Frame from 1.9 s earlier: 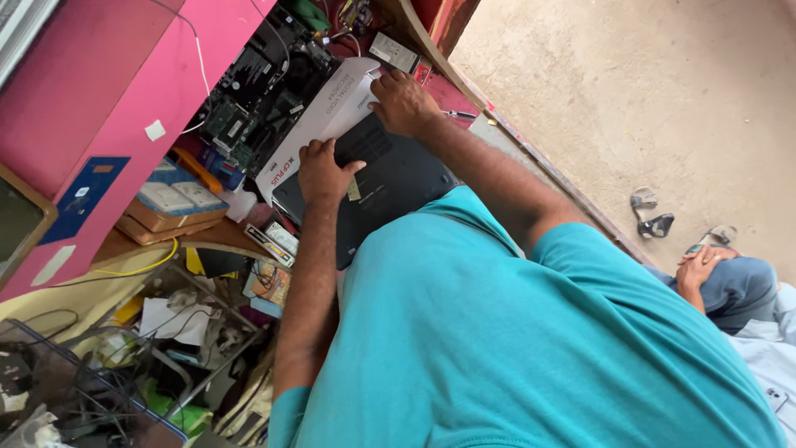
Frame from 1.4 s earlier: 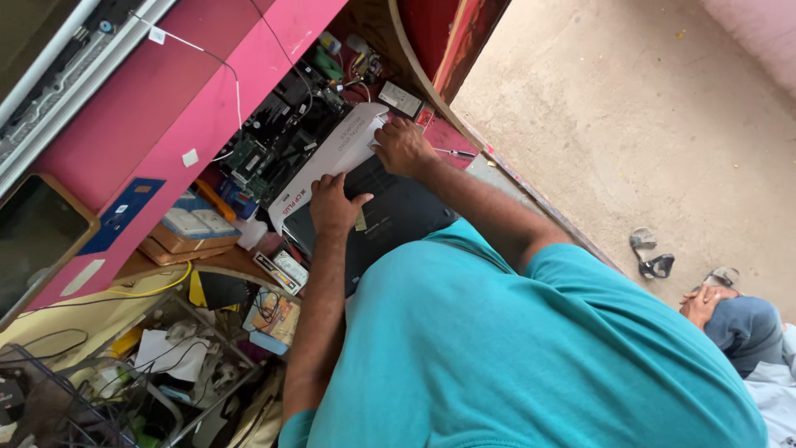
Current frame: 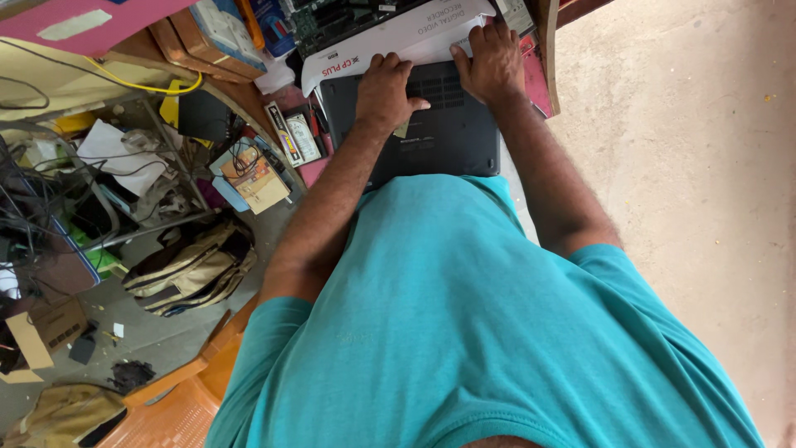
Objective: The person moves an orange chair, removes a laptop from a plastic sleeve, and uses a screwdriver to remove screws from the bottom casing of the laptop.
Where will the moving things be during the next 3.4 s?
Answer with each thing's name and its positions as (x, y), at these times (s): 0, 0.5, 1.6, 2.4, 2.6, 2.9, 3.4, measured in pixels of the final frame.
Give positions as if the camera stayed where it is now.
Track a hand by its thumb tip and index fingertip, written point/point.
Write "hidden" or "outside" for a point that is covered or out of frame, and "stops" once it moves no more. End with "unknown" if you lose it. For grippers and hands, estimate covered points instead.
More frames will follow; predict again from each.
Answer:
right hand: (455, 48)/(476, 40) (456, 45)/(474, 42) (438, 74)/(456, 55) (451, 65)/(445, 55) (451, 66)/(444, 59) (450, 66)/(444, 61) (445, 82)/(442, 67)

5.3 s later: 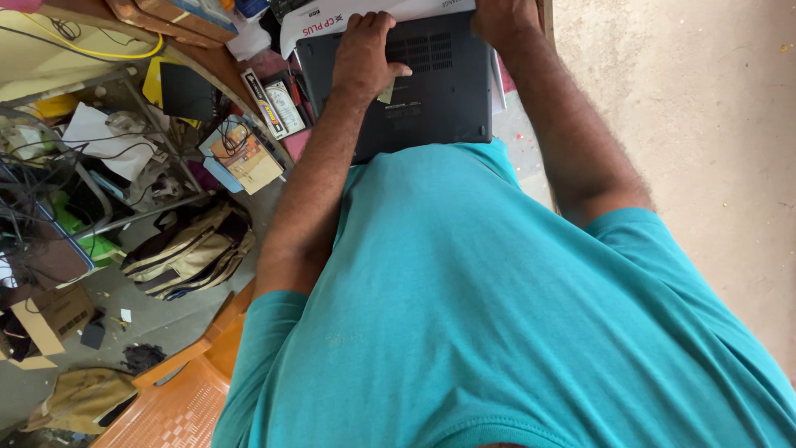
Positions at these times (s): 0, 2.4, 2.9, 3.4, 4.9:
black laptop: (398, 90) (405, 90) (400, 95) (414, 93) (412, 75)

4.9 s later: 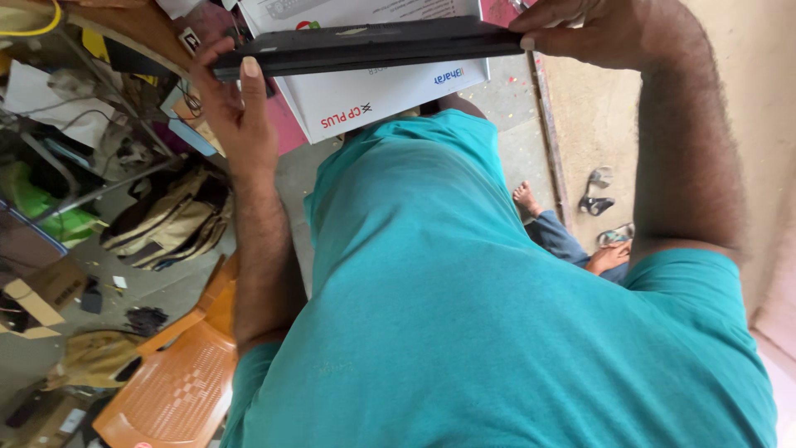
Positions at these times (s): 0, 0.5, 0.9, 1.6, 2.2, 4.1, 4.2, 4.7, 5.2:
black laptop: (371, 45) (357, 37) (356, 36) (351, 43) (345, 53) (332, 53) (343, 58) (395, 69) (388, 71)
left hand: (257, 64)/(221, 39) (248, 84)/(229, 40) (255, 82)/(231, 38) (259, 77)/(234, 43) (261, 70)/(223, 45) (261, 62)/(248, 43) (266, 67)/(254, 46) (280, 121)/(267, 97) (316, 136)/(297, 102)
right hand: (531, 43)/(527, 27) (537, 33)/(513, 15) (535, 28)/(518, 16) (522, 47)/(499, 18) (449, 40)/(422, 18) (304, 34)/(268, 24) (366, 33)/(347, 14) (496, 38)/(480, 29) (488, 83)/(491, 32)

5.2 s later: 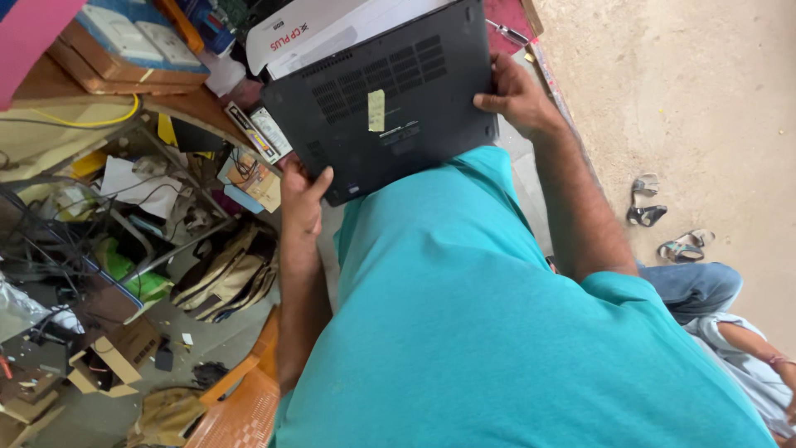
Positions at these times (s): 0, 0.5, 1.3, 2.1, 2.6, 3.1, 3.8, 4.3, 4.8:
black laptop: (386, 107) (386, 94) (410, 87) (419, 79) (422, 76) (432, 77) (430, 79) (414, 80) (409, 72)
left hand: (331, 172)/(313, 146) (328, 155)/(307, 144) (376, 138)/(357, 103) (439, 76)/(423, 71) (443, 78)/(424, 71) (443, 81)/(424, 71) (444, 82)/(422, 74) (451, 93)/(428, 70) (436, 68)/(415, 52)
right hand: (476, 101)/(471, 58) (459, 64)/(463, 19) (466, 64)/(469, 24) (488, 58)/(512, 32) (509, 41)/(513, 31) (505, 42)/(512, 33) (494, 62)/(511, 50) (492, 70)/(502, 42) (483, 44)/(489, 30)

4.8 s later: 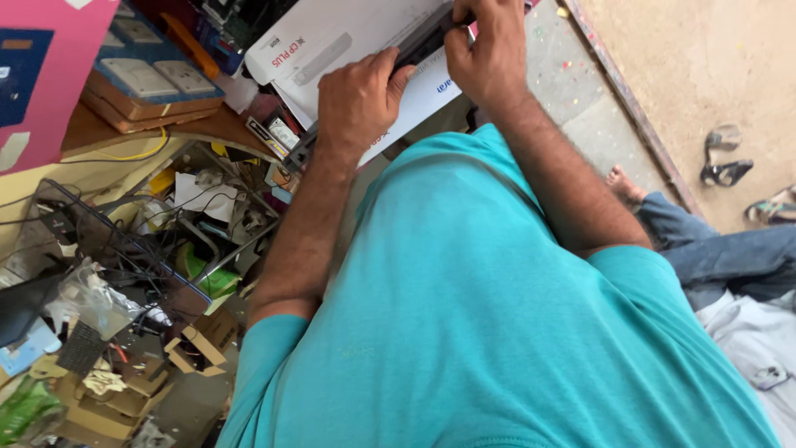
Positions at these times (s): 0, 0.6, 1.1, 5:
black laptop: (388, 72) (362, 60) (355, 59) (353, 66)
left hand: (411, 66)/(391, 51) (392, 34)/(373, 30) (389, 30)/(372, 26) unknown
right hand: (462, 30)/(464, 15) (413, 34)/(412, 21) (410, 40)/(411, 13) (357, 115)/(365, 94)

